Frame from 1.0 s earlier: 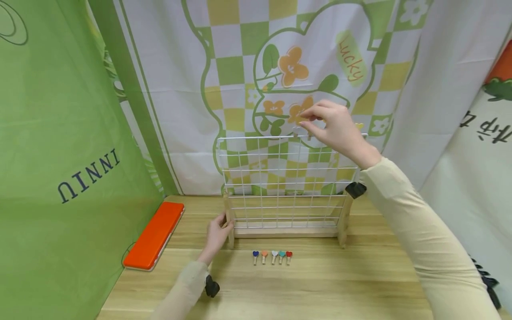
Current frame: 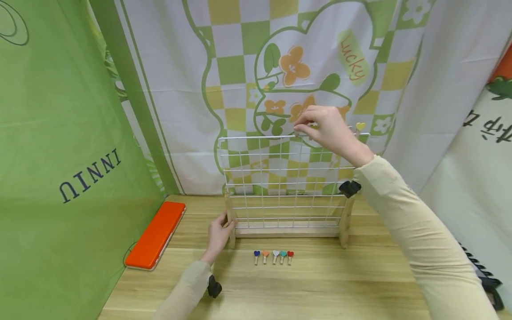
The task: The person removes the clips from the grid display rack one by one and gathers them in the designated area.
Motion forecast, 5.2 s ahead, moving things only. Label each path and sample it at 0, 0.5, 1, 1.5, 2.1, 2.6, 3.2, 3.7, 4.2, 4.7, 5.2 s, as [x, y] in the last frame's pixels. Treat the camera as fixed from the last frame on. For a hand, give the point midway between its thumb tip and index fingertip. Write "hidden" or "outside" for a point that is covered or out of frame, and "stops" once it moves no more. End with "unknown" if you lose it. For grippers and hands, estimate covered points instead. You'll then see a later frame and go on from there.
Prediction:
white heart clip: [297, 133] [297, 129] [303, 146] [305, 198] [302, 244] [299, 256] stops
right hand: [298, 128] [300, 124] [306, 142] [308, 194] [304, 237] [300, 249] [298, 250] [298, 248] [309, 200] [324, 129] [315, 126]

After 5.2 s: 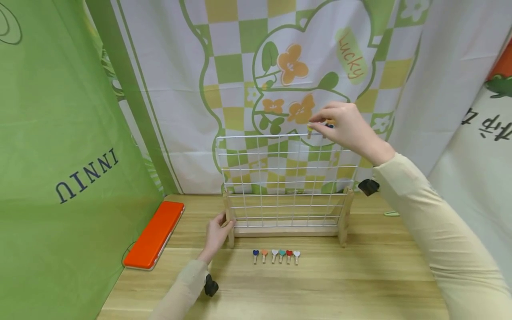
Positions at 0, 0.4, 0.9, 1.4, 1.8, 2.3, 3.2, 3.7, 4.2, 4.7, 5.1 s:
bright yellow heart clip: [310, 131] [309, 131] [310, 129] [309, 161] [305, 214] [306, 251] [304, 256] stops
right hand: [314, 125] [313, 129] [315, 124] [312, 159] [307, 209] [307, 242] [304, 249] [306, 248] [316, 197] [336, 126] [330, 127]

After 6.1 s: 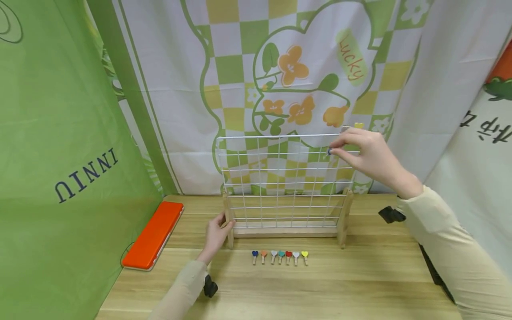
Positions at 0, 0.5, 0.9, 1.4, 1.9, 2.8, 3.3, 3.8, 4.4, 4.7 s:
blue heart clip: [329, 154] [318, 220] [316, 246] [314, 255] stops
pinkish-white heart clip: [343, 130] [343, 130] [343, 130] [343, 130] [343, 130] [343, 130] [344, 129] [344, 131] [343, 138] [338, 166]
right hand: [334, 151] [321, 215] [319, 240] [315, 248] [312, 249] [340, 145] [349, 127] [349, 130] [350, 137] [344, 165]

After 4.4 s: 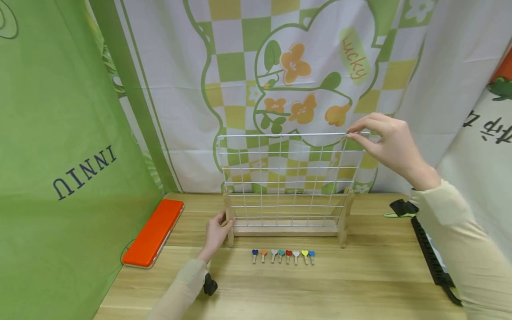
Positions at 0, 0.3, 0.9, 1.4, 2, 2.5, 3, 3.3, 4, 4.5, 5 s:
pinkish-white heart clip: [346, 137] [340, 166] [323, 236] [320, 254] stops
pale yellow heart clip: [360, 127] [360, 127] [360, 127] [360, 127] [360, 127] [360, 127] [360, 127] [360, 127] [359, 129] [360, 128] [355, 160]
right hand: [352, 137] [346, 165] [326, 233] [323, 248] [320, 250] [321, 243] [346, 175] [368, 136] [362, 127] [367, 125] [362, 158]

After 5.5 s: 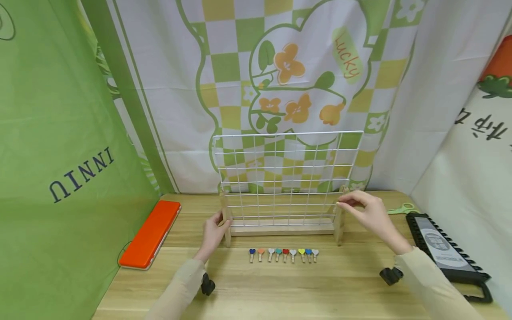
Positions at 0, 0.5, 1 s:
pale yellow heart clip: [337, 206] [327, 243] [324, 254]
right hand: [341, 203] [329, 238] [324, 249]

